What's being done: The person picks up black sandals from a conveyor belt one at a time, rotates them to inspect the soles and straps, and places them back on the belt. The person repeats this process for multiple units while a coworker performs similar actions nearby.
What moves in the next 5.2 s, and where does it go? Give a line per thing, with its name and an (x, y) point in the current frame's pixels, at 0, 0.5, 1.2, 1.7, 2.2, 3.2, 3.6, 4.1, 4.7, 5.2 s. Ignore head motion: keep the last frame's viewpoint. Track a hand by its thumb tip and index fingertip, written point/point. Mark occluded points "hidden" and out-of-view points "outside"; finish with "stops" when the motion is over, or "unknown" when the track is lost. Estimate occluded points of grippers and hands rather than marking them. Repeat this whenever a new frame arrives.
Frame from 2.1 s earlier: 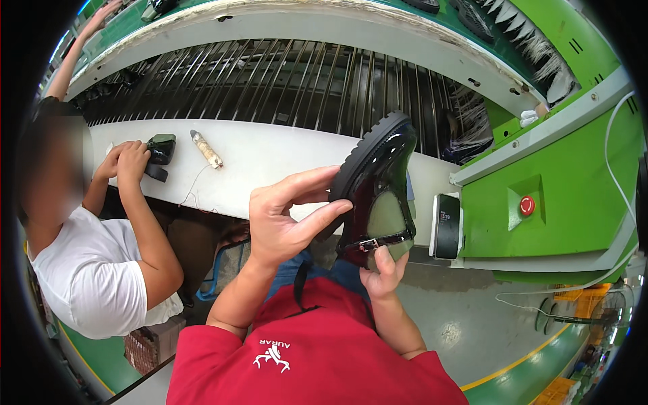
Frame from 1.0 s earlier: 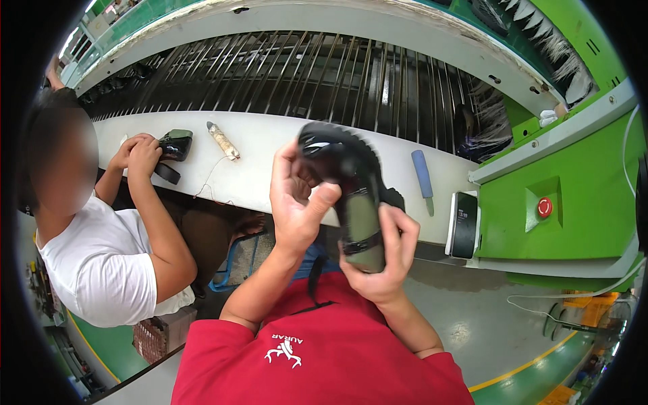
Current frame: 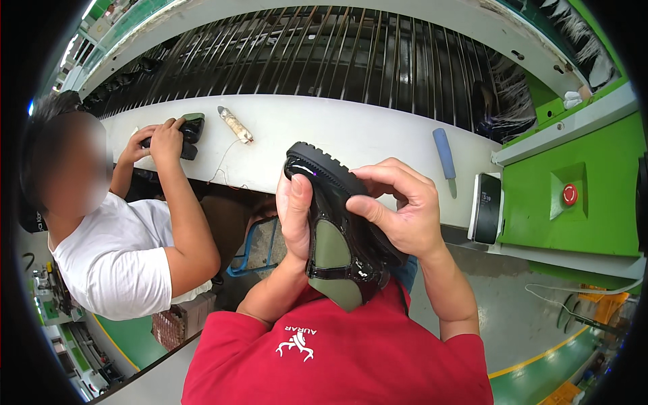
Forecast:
glossy black sandal with lug sole on green last: (337, 225) (342, 225) (345, 226) (350, 195) (364, 211) (379, 170) (393, 160) (383, 175) (395, 180) (402, 187)
left hand: (289, 178)/(323, 166) (288, 183)/(324, 161) (284, 175)/(333, 162) (341, 168)/(305, 136) (358, 184)/(349, 149) (401, 207)/(385, 109) (388, 189)/(382, 127) (364, 211)/(365, 143) (380, 217)/(379, 152) (390, 222)/(390, 156)
right hand: (345, 209)/(351, 173) (365, 201)/(367, 188) (361, 215)/(367, 186) (360, 256)/(387, 227) (375, 267)/(408, 239) (376, 187)/(369, 142) (453, 137)/(408, 115) (436, 153)/(400, 132) (442, 165)/(409, 146) (434, 174)/(412, 151)

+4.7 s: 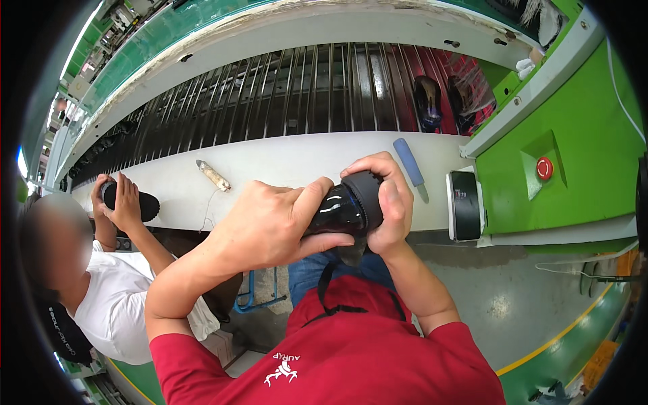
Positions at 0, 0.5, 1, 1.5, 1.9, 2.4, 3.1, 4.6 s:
glossy black sandal with lug sole on green last: (344, 208) (353, 213) (314, 234) (315, 213) (314, 212) (335, 211) (351, 206) (329, 192)
left hand: (340, 244)/(325, 185) (351, 247)/(336, 186) (285, 262)/(295, 215) (316, 254)/(293, 184) (313, 243)/(292, 184) (322, 226)/(324, 173) (348, 238)/(336, 184) (307, 215)/(295, 177)
right hand: (385, 184)/(354, 171) (378, 194)/(356, 177) (341, 260)/(327, 167) (345, 224)/(331, 187) (334, 227)/(331, 187) (340, 231)/(342, 194) (355, 256)/(387, 161) (340, 224)/(365, 164)

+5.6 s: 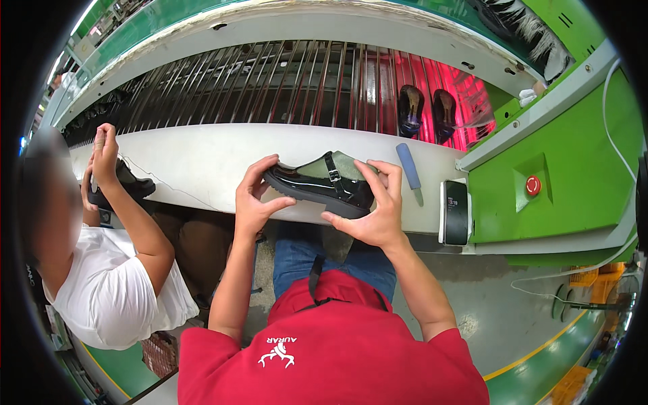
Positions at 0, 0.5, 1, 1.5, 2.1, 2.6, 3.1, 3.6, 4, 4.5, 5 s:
glossy black sandal with lug sole on green last: (322, 186) (253, 227) outside outside (191, 2) stops
black rubber sole: hidden outside outside outside outside (168, 2) (347, 150) (349, 185) (357, 172) (344, 169) (337, 169)
glossy black sandal upper on green last: (443, 114) (443, 114) (443, 114) (443, 114) (443, 114) (443, 114) (443, 114) (443, 114) (443, 114) (443, 114) (429, 107)
left hand: (293, 202)/(275, 159) (292, 273)/(270, 157) unknown
right hand: (329, 216)/(358, 161) (334, 247)/(324, 162) (332, 214)/(344, 176) (335, 210)/(338, 186) (335, 206)/(336, 188) (359, 163)/(376, 129) (354, 154)/(365, 138) (357, 176)/(360, 165) (379, 152)/(385, 141) (373, 124)/(377, 120) (417, 123)/(438, 105)

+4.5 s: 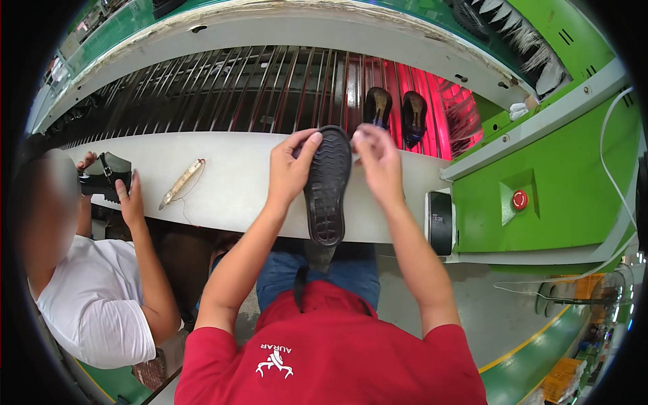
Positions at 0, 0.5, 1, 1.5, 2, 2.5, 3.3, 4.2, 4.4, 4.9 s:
black rubber sole: (327, 185) (319, 183) (317, 183) (318, 184) (329, 165) (327, 168) (327, 172) (327, 186) (328, 190) (361, 184)
glossy black sandal upper on green last: (413, 118) (413, 113) (420, 125) (379, 166) (343, 222) (341, 227) (341, 229) (343, 241) (357, 217) (385, 211)
left hand: (317, 136)/(318, 133) (311, 139)/(309, 136) (306, 137)/(303, 136) (307, 132)/(308, 125) (333, 186)/(330, 138) (354, 201)/(338, 147) (353, 203)/(336, 152) (360, 221)/(349, 167) (366, 225)/(351, 162) (348, 220)/(345, 186)
right hand: (358, 135)/(361, 130) (400, 129)/(421, 111) (448, 124)/(414, 113) (362, 206)/(397, 172) (329, 272)/(368, 227) (329, 273)/(364, 226) (331, 275)/(363, 226) (332, 278)/(364, 232) (342, 278)/(372, 226) (377, 267)/(381, 227)

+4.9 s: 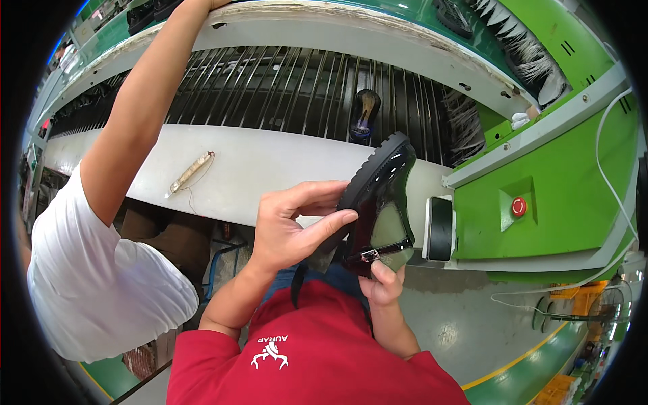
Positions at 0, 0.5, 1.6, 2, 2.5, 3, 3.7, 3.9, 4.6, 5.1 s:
black rubber sole: (362, 184) (345, 179) (300, 242) (312, 227) (382, 211) (383, 187) (362, 174) (355, 173) (364, 187) (350, 212)
glossy black sandal upper on green last: (385, 211) (375, 204) (300, 291) (306, 275) (364, 239) (344, 203) (319, 189) (319, 188) (335, 202) (315, 218)
left hand: (348, 215)/(347, 182) (330, 203)/(331, 183) (277, 261)/(279, 227) (271, 219)/(290, 208) (302, 209)/(313, 193) (343, 224)/(333, 183) (332, 208)/(316, 167) (332, 208)/(316, 166) (338, 226)/(329, 174) (335, 248)/(320, 190)
right hand: (375, 266)/(380, 228) (362, 260)/(375, 220) (309, 259)/(310, 242) (325, 289)/(329, 232) (383, 286)/(432, 180) (409, 186)/(371, 144) (384, 148)/(341, 141) (373, 154)/(333, 146) (385, 174)/(347, 167) (365, 210)/(342, 176)

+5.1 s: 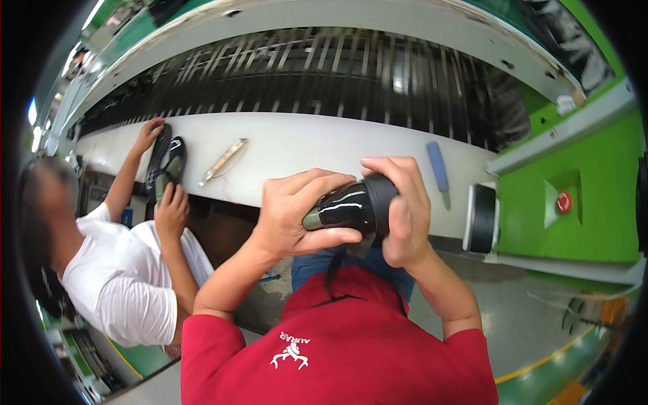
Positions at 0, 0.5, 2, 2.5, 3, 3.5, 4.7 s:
black rubber sole: (379, 202) (328, 202) (381, 202) (382, 201) (346, 192) (352, 184) (355, 181)
glossy black sandal upper on green last: (340, 209) (313, 176) (371, 183) (372, 184) (353, 170) (362, 166) (368, 167)
left hand: (363, 241)/(347, 177) (318, 232)/(295, 144) (361, 198)/(376, 159) (361, 206)/(375, 166) (333, 200)/(319, 148) (343, 189)/(333, 147) (336, 181)/(290, 131)
right hand: (393, 203)/(371, 163) (350, 215)/(357, 158) (373, 214)/(387, 167) (367, 224)/(421, 153) (373, 205)/(385, 151) (366, 206)/(401, 141) (375, 203)/(403, 153)

